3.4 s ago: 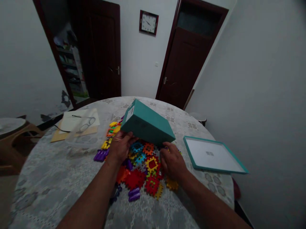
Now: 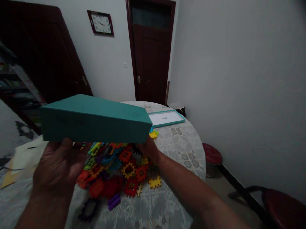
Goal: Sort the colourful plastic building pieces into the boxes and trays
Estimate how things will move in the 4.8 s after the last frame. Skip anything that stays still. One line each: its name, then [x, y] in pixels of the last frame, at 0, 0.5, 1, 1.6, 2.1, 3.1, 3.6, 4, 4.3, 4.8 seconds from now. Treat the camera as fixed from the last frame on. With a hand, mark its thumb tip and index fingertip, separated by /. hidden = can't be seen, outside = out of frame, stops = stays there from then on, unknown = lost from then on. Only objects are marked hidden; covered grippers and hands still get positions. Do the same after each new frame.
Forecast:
teal cardboard box: [98, 121] [152, 98] [215, 136] [197, 134] [185, 129] [172, 127] [171, 127] stops
pile of colourful building pieces: [117, 164] [117, 164] [117, 164] [117, 164] [118, 153] [114, 153] [113, 151] stops
left hand: [76, 134]/[51, 124] [149, 113]/[149, 106] [232, 156]/[225, 153] [205, 165]/[202, 164] [152, 186]/[156, 174] [136, 176]/[139, 172] [133, 175]/[137, 171] [134, 175]/[137, 171] [138, 177]/[136, 175] [136, 173]/[136, 173]
right hand: [137, 140]/[133, 137] [160, 151]/[155, 149] [225, 159]/[246, 146] [220, 144]/[219, 143] [205, 134]/[204, 133] [187, 131]/[189, 130] [186, 131]/[187, 127] [175, 149]/[176, 138] [150, 190]/[147, 162] [139, 171]/[140, 152]

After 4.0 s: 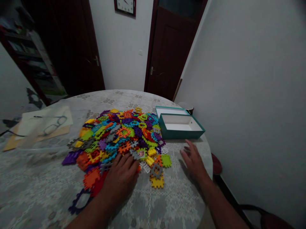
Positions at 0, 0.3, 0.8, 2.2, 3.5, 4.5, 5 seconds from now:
clear plastic tray: [41, 131] [41, 131] [41, 131] [39, 138] [189, 171] [191, 150] [192, 150]
left hand: [136, 169]/[139, 165] [140, 171]/[139, 169] [139, 167]/[139, 167] [57, 154]/[56, 148] [145, 198]/[154, 192] [156, 186]/[163, 183] [160, 182]/[167, 175]
right hand: [182, 151]/[185, 140] [150, 187]/[152, 158] [141, 165]/[145, 146] [154, 157]/[153, 150] [193, 202]/[187, 186] [188, 161]/[186, 158] [211, 163]/[211, 157]

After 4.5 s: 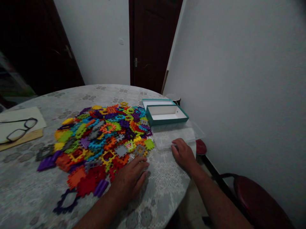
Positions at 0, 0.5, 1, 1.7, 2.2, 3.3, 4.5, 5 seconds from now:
pile of colourful building pieces: [100, 140] [100, 140] [102, 135] [102, 135] [103, 132] [98, 132] [102, 131] [100, 128]
left hand: [144, 172]/[150, 169] [147, 168]/[154, 161] [131, 156]/[135, 149] [103, 188]/[94, 165] [98, 162]/[96, 143] [103, 149]/[105, 141] [101, 160]/[88, 144] [105, 146]/[92, 132]
right hand: [174, 146]/[172, 144] [193, 144]/[193, 140] [154, 153]/[150, 146] [116, 162]/[118, 143] [110, 143]/[114, 128] [117, 129]/[112, 120] [111, 153]/[118, 133] [103, 138]/[106, 133]

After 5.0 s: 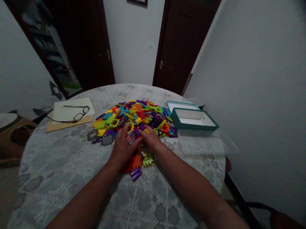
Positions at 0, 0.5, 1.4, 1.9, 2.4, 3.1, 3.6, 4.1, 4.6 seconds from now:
left hand: [138, 138]/[130, 123] [132, 138]/[136, 126] [130, 135]/[131, 134] [131, 136]/[133, 134] [142, 144]/[142, 139] [145, 162]/[149, 142] [138, 159]/[138, 141] [138, 140]/[136, 138] [133, 143]/[131, 133]
right hand: [138, 130]/[139, 126] [143, 120]/[145, 117] [140, 149]/[138, 135] [135, 160]/[129, 156] [150, 134]/[148, 127] [159, 149]/[158, 137] [154, 152]/[152, 140] [146, 143]/[144, 132] [152, 139]/[149, 129]

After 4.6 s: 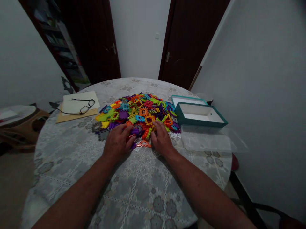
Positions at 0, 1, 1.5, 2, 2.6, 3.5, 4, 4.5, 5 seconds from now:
left hand: [134, 136]/[133, 127] outside unknown
right hand: [153, 133]/[151, 123] [159, 131]/[154, 128] [157, 134]/[151, 133] [158, 133]/[152, 132] [157, 133]/[151, 130] [157, 137]/[153, 130] [155, 137]/[154, 133] [158, 131]/[158, 126] [155, 132]/[155, 127]

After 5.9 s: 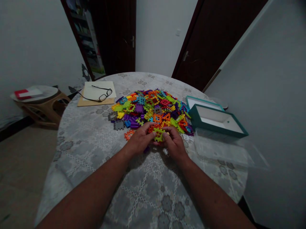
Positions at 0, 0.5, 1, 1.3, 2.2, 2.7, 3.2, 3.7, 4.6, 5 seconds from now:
lime green square piece: [159, 135] [148, 124] [153, 131] [152, 130] [151, 127] hidden hidden hidden hidden [156, 139]
orange square piece: [153, 130] [143, 122] hidden hidden hidden hidden hidden hidden hidden hidden
left hand: [158, 133]/[157, 125] [149, 126]/[146, 117] [153, 130]/[154, 122] [155, 131]/[153, 121] [154, 129]/[151, 120] [156, 127]/[155, 122] [158, 131]/[155, 123] [162, 134]/[161, 126] stops
right hand: [163, 133]/[162, 130] [162, 137]/[158, 135] [161, 133]/[162, 130] [164, 132]/[162, 130] [168, 128]/[165, 136] [164, 130]/[161, 138] [161, 129]/[157, 134] [160, 133]/[160, 132] [157, 132]/[157, 132] [161, 133]/[157, 133]

